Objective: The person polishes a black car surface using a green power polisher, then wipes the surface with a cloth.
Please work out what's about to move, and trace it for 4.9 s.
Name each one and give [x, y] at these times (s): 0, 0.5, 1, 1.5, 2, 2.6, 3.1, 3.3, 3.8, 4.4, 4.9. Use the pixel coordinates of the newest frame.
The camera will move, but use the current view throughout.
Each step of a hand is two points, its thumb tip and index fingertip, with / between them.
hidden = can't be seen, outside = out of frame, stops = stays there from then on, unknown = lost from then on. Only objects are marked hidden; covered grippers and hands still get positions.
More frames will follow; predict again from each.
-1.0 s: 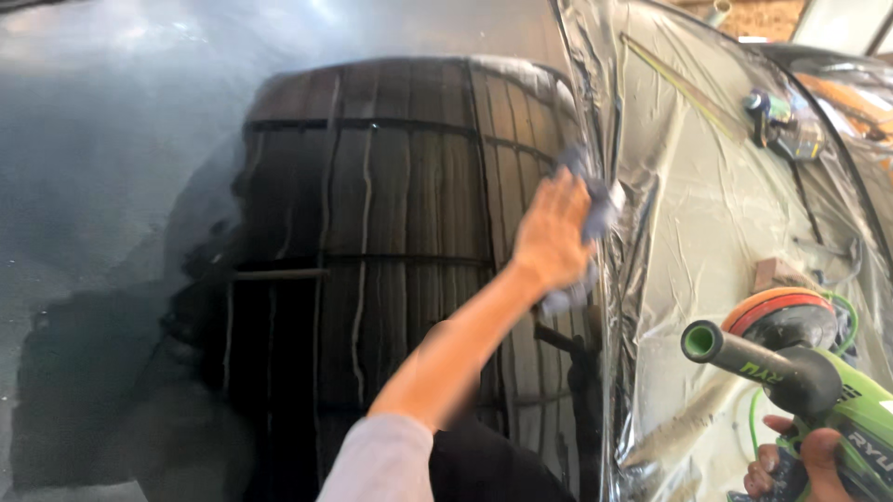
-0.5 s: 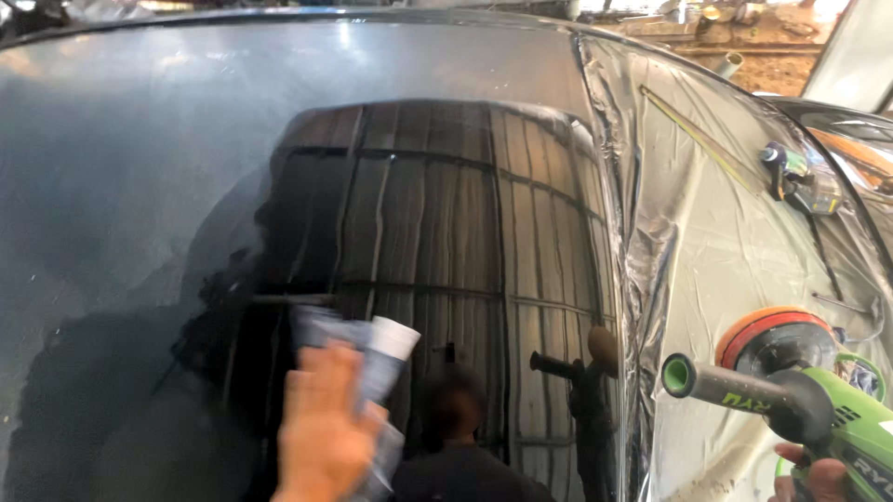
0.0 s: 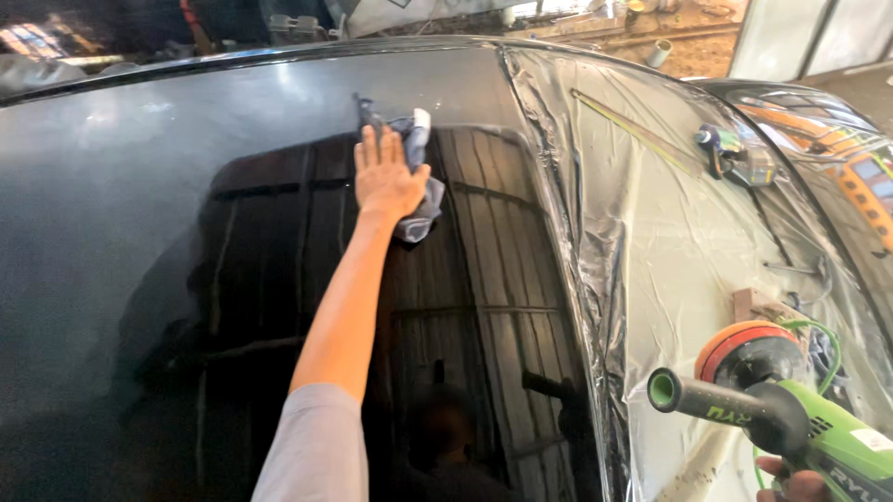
blue-gray wiping cloth: [409, 174] [550, 208] [588, 373] [628, 496] outside [630, 426] [380, 453] [202, 467] [70, 421] stops
green power polisher: [795, 416] [844, 425] [870, 472] outside outside outside [771, 409] [723, 430] [692, 479] [648, 483] outside
left hand: [426, 167]/[391, 130] [566, 227]/[557, 184] [591, 406]/[593, 348] outside/[637, 482] outside [627, 420]/[652, 412] [358, 489]/[366, 449] outside/[169, 463] [134, 479]/outside outside outside
right hand: [791, 436]/[758, 437] [826, 467]/[787, 461] outside/[838, 487] outside outside outside [803, 463]/[747, 459] [753, 492]/[703, 484] outside outside outside

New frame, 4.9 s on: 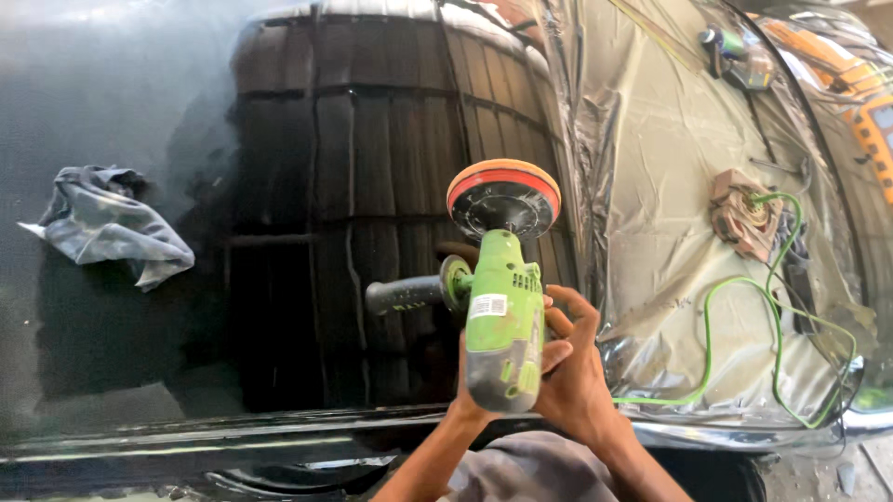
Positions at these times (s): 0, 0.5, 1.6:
green power polisher: [502, 286] [249, 266] [167, 150]
left hand: [556, 351]/[539, 314] [335, 273]/[314, 249] [229, 146]/[195, 127]
right hand: [505, 365]/[561, 292] [489, 327]/[485, 286] [277, 193]/[259, 151]

